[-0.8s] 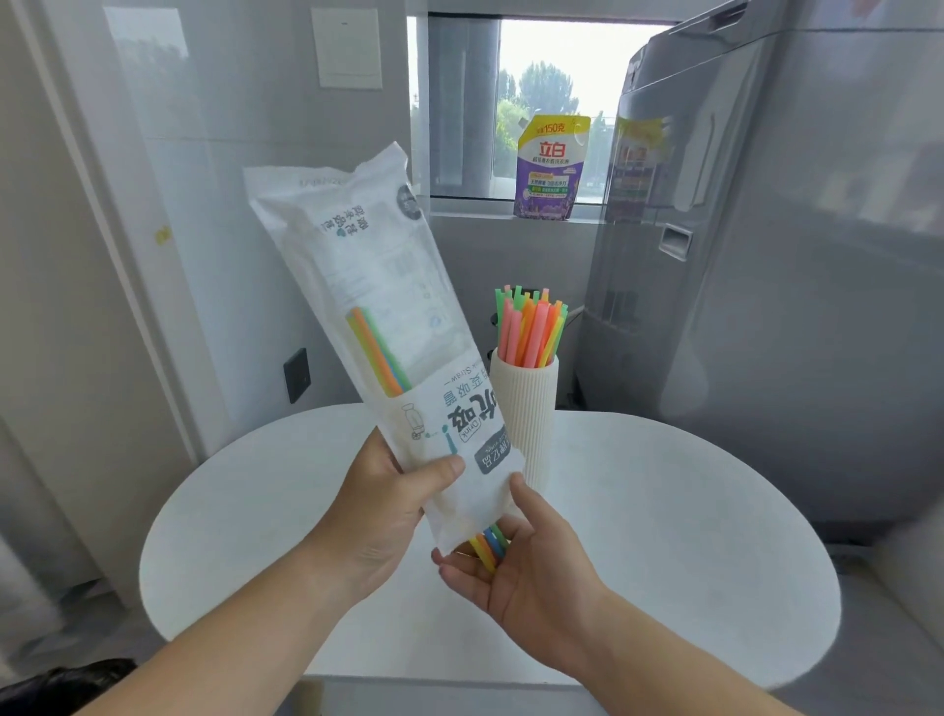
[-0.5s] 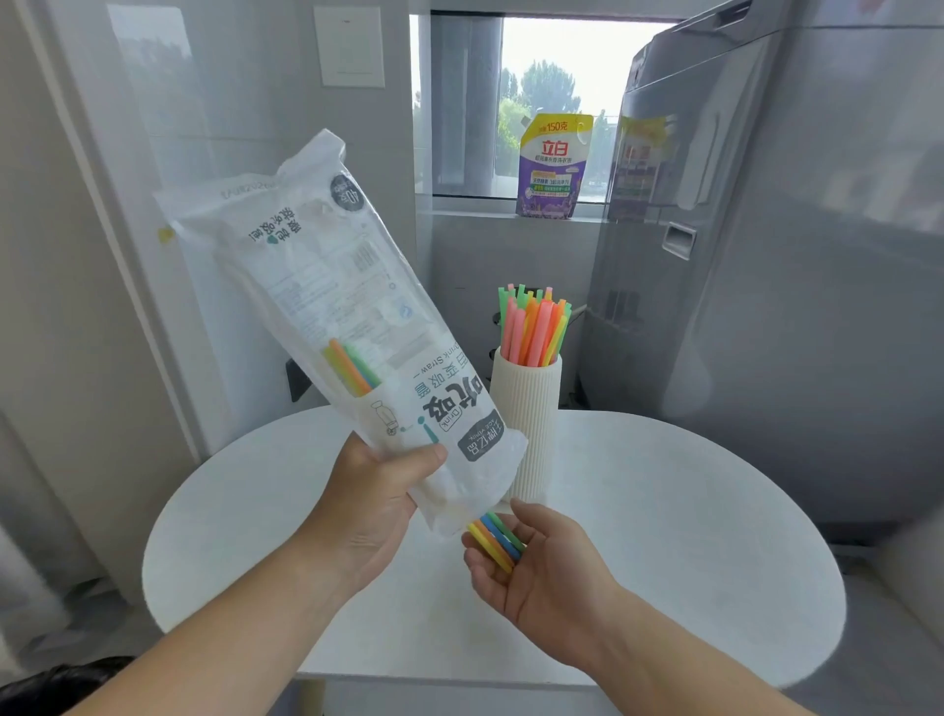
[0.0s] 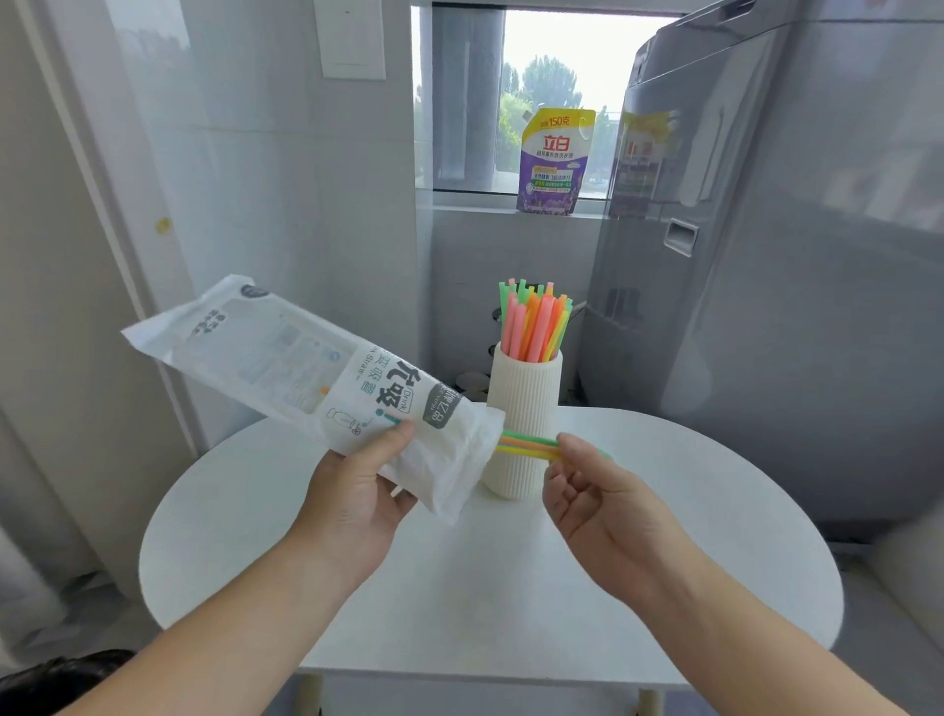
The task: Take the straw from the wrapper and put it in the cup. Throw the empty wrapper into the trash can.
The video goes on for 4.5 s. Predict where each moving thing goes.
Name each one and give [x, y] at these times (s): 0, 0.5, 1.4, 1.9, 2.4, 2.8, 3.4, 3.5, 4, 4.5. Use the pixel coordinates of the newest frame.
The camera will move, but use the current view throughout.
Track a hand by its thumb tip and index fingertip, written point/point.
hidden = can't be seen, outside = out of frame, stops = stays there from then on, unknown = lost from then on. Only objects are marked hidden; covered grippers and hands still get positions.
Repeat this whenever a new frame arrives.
white plastic straw wrapper: [322, 387] [370, 424] [352, 438] [357, 436] [365, 437] [366, 437] [377, 439] [377, 437] [417, 473] outside
small bunch of colorful straws: [454, 430] [544, 427] [680, 251] [620, 254] [540, 283] [540, 302] hidden hidden hidden hidden
left hand: [413, 428]/[405, 394] [448, 441]/[443, 414] [401, 435]/[404, 423] [406, 436]/[407, 421] [410, 436]/[409, 422] [412, 436]/[411, 423] [416, 437]/[421, 423] [416, 436]/[421, 424] [441, 489]/[463, 478] outside/[199, 696]
right hand: [553, 441]/[556, 443] [570, 404]/[554, 425] [695, 208]/[688, 219] [619, 207]/[611, 204] [516, 245]/[547, 267] [509, 250]/[558, 161] [503, 303]/[516, 233] [532, 277]/[546, 232] [524, 482]/[495, 513] [282, 708]/outside

